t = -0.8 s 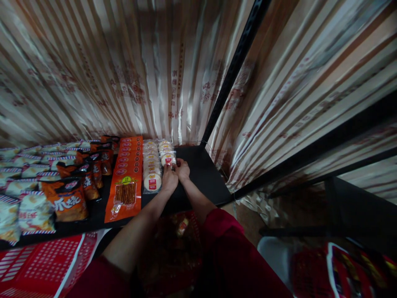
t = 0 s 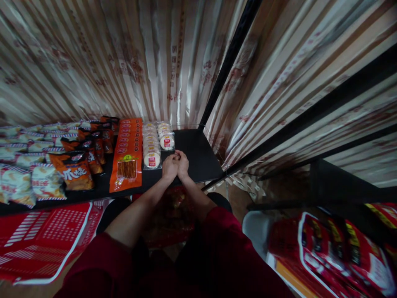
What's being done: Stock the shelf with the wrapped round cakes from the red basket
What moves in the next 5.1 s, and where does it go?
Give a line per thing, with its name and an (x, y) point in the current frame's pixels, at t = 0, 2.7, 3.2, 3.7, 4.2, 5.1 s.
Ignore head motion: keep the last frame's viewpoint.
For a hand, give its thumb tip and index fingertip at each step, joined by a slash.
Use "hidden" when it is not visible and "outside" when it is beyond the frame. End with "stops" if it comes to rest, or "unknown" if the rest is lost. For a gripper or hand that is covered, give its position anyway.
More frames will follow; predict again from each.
wrapped round cake with red label: hidden hidden hidden (165, 209) (167, 209) (170, 201)
left hand: (174, 160)/(178, 158) (155, 221)/(157, 212) (160, 215)/(160, 206) unknown
right hand: (176, 159)/(175, 152) (165, 216)/(164, 217) (171, 210)/(168, 209) (173, 211)/(169, 206) (178, 215)/(171, 208) (180, 212)/(174, 208)

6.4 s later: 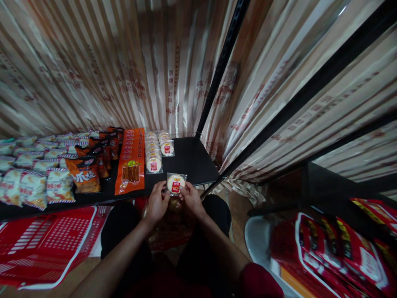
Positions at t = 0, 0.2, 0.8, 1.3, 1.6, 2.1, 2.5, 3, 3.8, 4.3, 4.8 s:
wrapped round cake with red label: (176, 185) (175, 179) (175, 171) (175, 164) (174, 160) (172, 156) (171, 153) (169, 152) stops
left hand: (166, 190)/(166, 181) (167, 189)/(168, 181) (169, 181)/(168, 173) (171, 174)/(171, 166) (172, 169)/(172, 163) (172, 163)/(173, 159) (172, 160)/(173, 157) stops
right hand: (179, 187)/(178, 185) (179, 181)/(179, 180) (180, 175)/(179, 172) (180, 167)/(179, 165) (179, 163)/(178, 161) (177, 158)/(176, 156) (175, 155)/(175, 154) (174, 154)/(174, 152) stops

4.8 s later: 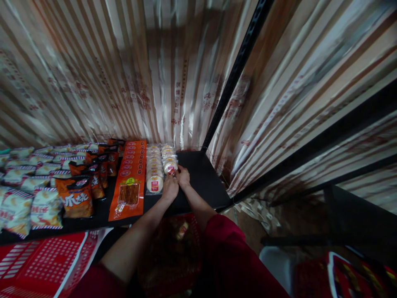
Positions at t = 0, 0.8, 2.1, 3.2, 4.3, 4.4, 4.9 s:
left hand: (174, 178)/(174, 174) (172, 185)/(176, 176) (160, 188)/(161, 177) (175, 182)/(174, 170) (168, 182)/(169, 172) stops
right hand: (176, 170)/(177, 166) (179, 171)/(177, 168) (158, 165)/(155, 160) (157, 159)/(161, 148) (154, 162)/(158, 152) (154, 162)/(158, 152) unknown

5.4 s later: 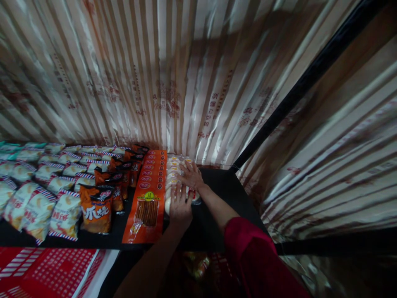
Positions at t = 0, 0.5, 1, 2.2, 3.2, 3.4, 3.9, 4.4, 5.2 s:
left hand: (191, 204)/(192, 192) (176, 197)/(177, 186) (151, 201)/(153, 191) (154, 201)/(154, 190) (152, 196)/(150, 184) (153, 195)/(149, 184) (154, 196)/(150, 184) (157, 197)/(154, 185) (178, 217)/(177, 205)
right hand: (177, 175)/(181, 165) (181, 176)/(179, 168) (155, 223)/(156, 209) (154, 228)/(156, 212) (157, 229)/(156, 214) (157, 228)/(157, 215) (157, 228)/(157, 215) (159, 229)/(157, 216) (190, 239)/(186, 222)

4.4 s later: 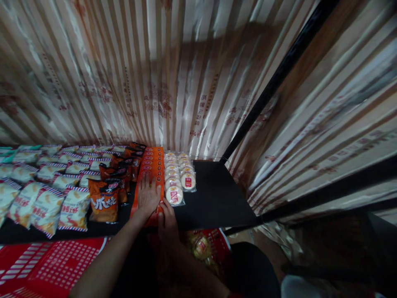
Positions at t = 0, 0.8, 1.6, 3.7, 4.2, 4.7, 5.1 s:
wrapped round cake with red label: hidden hidden hidden hidden (182, 256) (184, 259) (198, 266)
left hand: (158, 187)/(154, 178) (178, 203)/(176, 193) (188, 198)/(187, 185) (172, 274)/(171, 254) (178, 265)/(179, 263) (182, 254)/(180, 259) (198, 280)/(189, 254)
right hand: (162, 213)/(159, 203) (189, 217)/(185, 205) (194, 183)/(193, 176) unknown

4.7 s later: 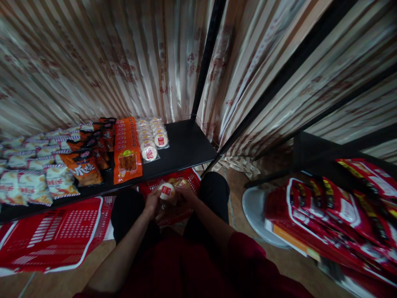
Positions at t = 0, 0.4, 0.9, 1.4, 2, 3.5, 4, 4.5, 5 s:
wrapped round cake with red label: (166, 192) (174, 192) (172, 191) (163, 183) (161, 179) (152, 160) (151, 159) (151, 157) (150, 156)
left hand: (163, 189)/(163, 193) (172, 197)/(168, 187) (172, 194)/(170, 192) (164, 188)/(162, 186) (162, 183)/(159, 181) (156, 177)/(155, 167) (156, 175)/(154, 166) (156, 175)/(152, 165) (154, 173)/(151, 163)
right hand: (175, 187)/(179, 193) (176, 181)/(179, 184) (169, 180)/(168, 181) (172, 175)/(171, 170) (167, 179)/(166, 178) (158, 159)/(158, 158) (156, 160)/(158, 157) stops

